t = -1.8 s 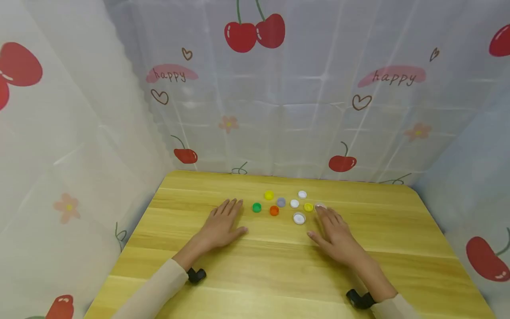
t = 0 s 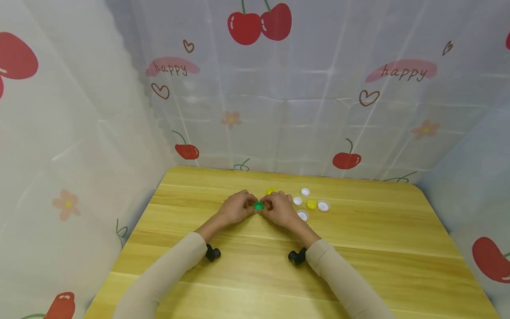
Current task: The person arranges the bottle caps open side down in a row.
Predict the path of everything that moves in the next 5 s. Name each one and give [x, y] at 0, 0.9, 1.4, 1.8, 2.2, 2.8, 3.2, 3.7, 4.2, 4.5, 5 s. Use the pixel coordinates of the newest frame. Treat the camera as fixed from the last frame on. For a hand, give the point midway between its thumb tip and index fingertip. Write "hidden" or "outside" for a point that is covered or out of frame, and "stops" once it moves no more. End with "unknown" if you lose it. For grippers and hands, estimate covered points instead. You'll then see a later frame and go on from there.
green bottle cap: [259, 206] [263, 208] [273, 214] [274, 216] [274, 217] [274, 219] [270, 213] [274, 216] [275, 218] [274, 218] [272, 221]
left hand: [260, 207] [265, 209] [273, 216] [275, 219] [273, 217] [273, 220] [270, 214] [274, 219] [276, 220] [276, 220] [272, 222]
right hand: [261, 208] [266, 209] [277, 215] [278, 219] [278, 219] [278, 221] [278, 216] [280, 218] [280, 219] [278, 220] [275, 224]

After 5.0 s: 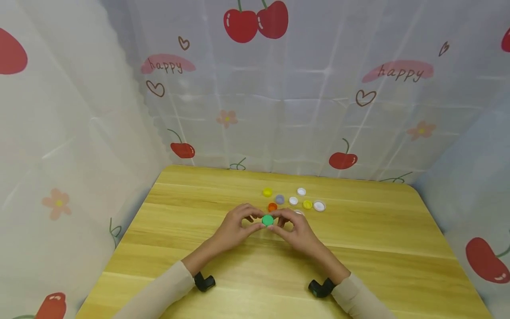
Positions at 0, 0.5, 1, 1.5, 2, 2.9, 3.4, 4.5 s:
green bottle cap: [268, 221] [261, 228] [240, 229] [225, 232] stops
left hand: [268, 222] [260, 229] [239, 231] [226, 233] [227, 234] [264, 206] [273, 209] [276, 211]
right hand: [271, 224] [263, 232] [242, 233] [228, 235] [230, 232] [276, 207] stops

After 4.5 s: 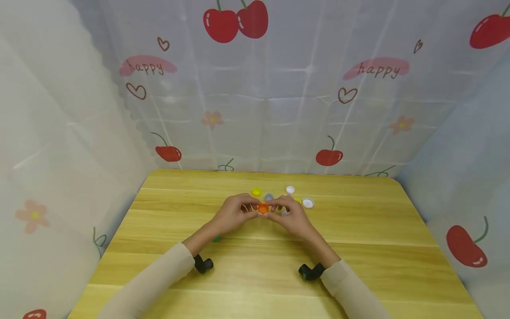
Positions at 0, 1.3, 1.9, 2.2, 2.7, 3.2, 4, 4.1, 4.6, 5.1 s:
orange bottle cap: [263, 209] [265, 216] [265, 218] [267, 219] [267, 218] [266, 216] [260, 221] [257, 224] [237, 233] [230, 237]
left hand: [264, 211] [263, 218] [263, 220] [265, 222] [266, 220] [265, 218] [260, 223] [257, 226] [238, 236] [231, 239]
right hand: [267, 210] [269, 217] [268, 217] [272, 218] [272, 220] [270, 219] [264, 225] [261, 227] [240, 236] [233, 239]

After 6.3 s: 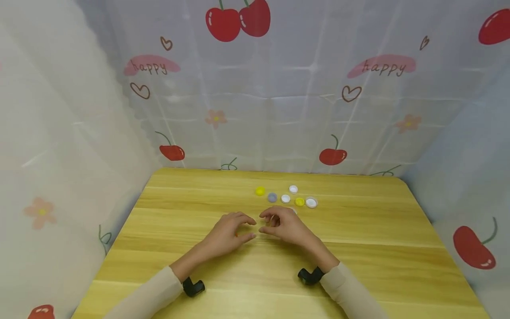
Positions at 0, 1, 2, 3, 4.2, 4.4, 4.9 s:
large white bottle cap: [292, 211] [289, 214] [286, 215] [280, 214] [272, 211] [274, 214] [275, 219]
left hand: [258, 230] [290, 215] [288, 217] [277, 216] [269, 213] [270, 216] [272, 220]
right hand: [262, 224] [293, 216] [290, 217] [286, 217] [283, 220] stops

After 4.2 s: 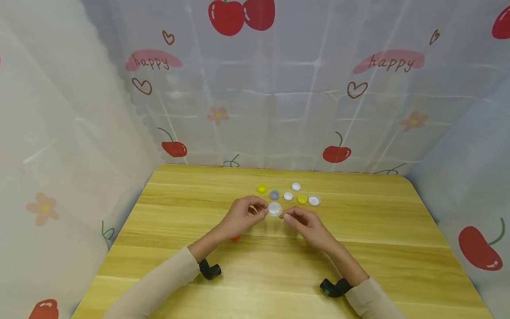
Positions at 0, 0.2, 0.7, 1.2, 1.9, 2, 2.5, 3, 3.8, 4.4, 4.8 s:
large white bottle cap: [275, 209] [276, 213] [278, 217] [277, 220] [274, 225] [274, 226] [269, 235] [258, 233] [251, 235] stops
left hand: [271, 211] [273, 214] [275, 218] [275, 222] [275, 227] [274, 227] [269, 236] [258, 236] [252, 237] [255, 223] [259, 194]
right hand: [286, 218] [285, 218] [284, 218] [284, 221] [278, 228] [278, 228] [272, 238] [260, 237] [254, 237] [261, 215] [270, 192]

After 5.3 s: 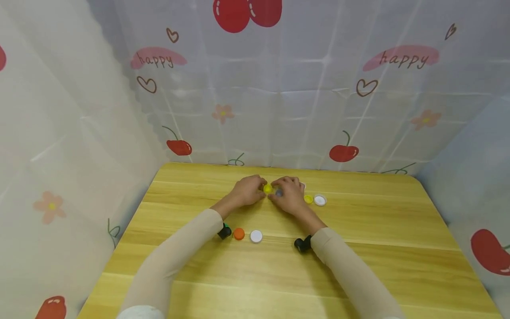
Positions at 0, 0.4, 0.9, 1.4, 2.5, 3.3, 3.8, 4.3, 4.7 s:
yellow bottle cap: [268, 189] [267, 191] [269, 190] [270, 192] [276, 198] [274, 204] [279, 216] [279, 216] [279, 211]
left hand: [268, 189] [268, 191] [269, 190] [271, 193] [273, 200] [271, 206] [278, 217] stops
right hand: [272, 189] [270, 191] [271, 190] [274, 193] [280, 200] [284, 206] [283, 214] stops

